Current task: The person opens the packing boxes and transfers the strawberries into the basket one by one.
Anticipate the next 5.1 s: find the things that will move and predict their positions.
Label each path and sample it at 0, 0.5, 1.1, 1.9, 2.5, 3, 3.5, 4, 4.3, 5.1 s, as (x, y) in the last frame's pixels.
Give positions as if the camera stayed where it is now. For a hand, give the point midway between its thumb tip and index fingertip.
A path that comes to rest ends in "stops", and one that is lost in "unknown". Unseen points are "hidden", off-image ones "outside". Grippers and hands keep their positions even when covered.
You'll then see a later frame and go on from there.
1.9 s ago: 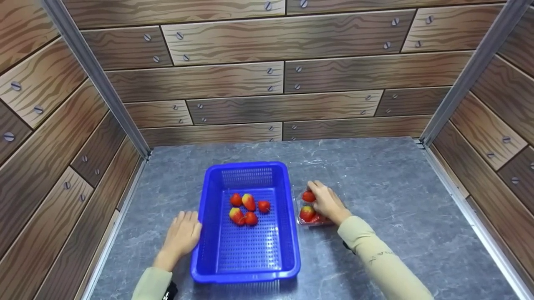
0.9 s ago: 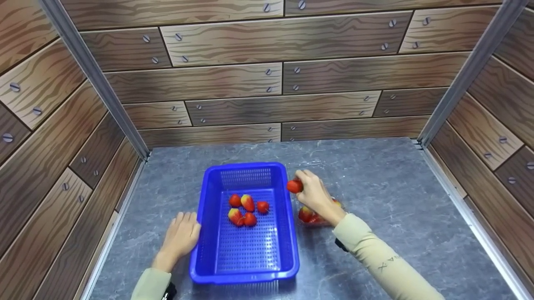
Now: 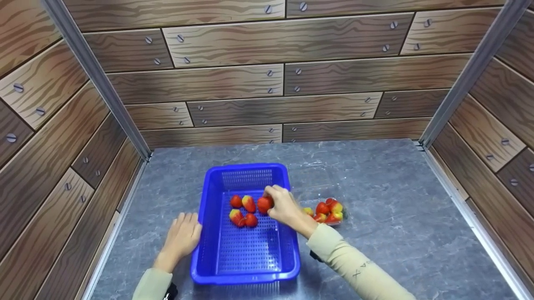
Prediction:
round red strawberry: (264, 203) (265, 212) (263, 220) stops
small red strawberry: (264, 210) (264, 210) (264, 210) (264, 203) (263, 201) stops
right hand: (277, 206) (277, 215) (275, 221) (274, 221) (274, 222) (275, 224) (275, 224) (275, 220) (275, 213) (295, 192)

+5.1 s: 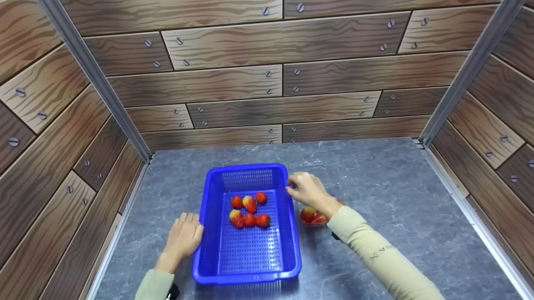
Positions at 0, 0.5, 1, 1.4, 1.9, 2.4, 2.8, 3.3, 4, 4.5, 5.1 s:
plump red strawberry: (323, 208) (323, 208) (323, 208) (321, 207) (318, 206) (315, 202) (312, 199) (305, 194) (277, 198) (261, 212) (246, 219)
right hand: (295, 191) (319, 195) (330, 206) (330, 209) (328, 210) (324, 206) (320, 203) (312, 198) (285, 202) (271, 215) (256, 224)

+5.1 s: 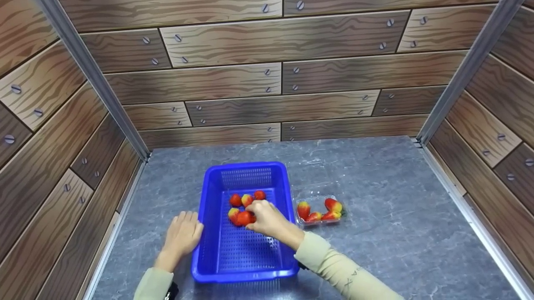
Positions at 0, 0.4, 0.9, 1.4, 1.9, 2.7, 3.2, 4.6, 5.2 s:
plump red strawberry: (245, 217) (235, 219) (232, 223) (234, 234) stops
right hand: (255, 223) (246, 223) (244, 229) (248, 237) (247, 236) (249, 227) (259, 212) (313, 203) (312, 212)

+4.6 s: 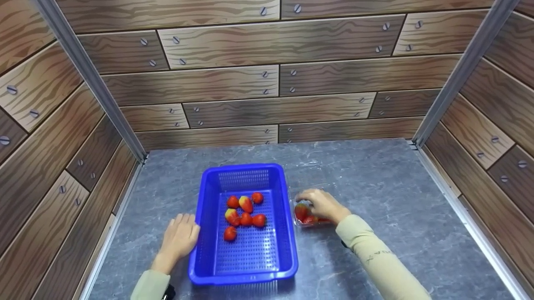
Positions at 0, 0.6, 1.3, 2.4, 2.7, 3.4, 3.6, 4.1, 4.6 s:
large yellow-topped strawberry: (300, 212) (300, 213) (302, 211) (303, 198) (304, 194) (295, 195) (290, 197) (275, 204) (257, 218)
right hand: (310, 205) (309, 214) (312, 213) (311, 203) (312, 200) (302, 200) (297, 201) (282, 209) (265, 221)

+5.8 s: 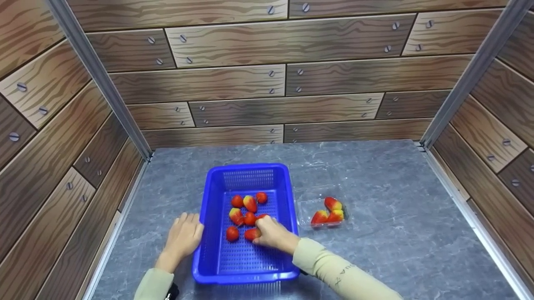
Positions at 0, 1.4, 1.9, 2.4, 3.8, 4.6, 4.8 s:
right hand: (262, 238) (268, 236) (271, 224) (295, 210) (329, 218) (325, 219) (324, 219)

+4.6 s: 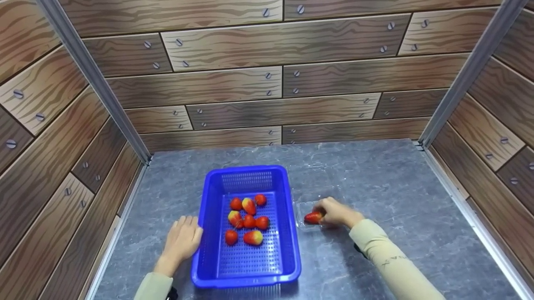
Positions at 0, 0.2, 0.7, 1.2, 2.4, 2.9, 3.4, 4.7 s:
slender red and yellow strawberry: (314, 217) (314, 216) (314, 211) (314, 207) (298, 200) (278, 206) (267, 219) (264, 237)
right hand: (325, 221) (323, 221) (322, 216) (322, 213) (304, 206) (285, 211) (275, 223) (279, 240)

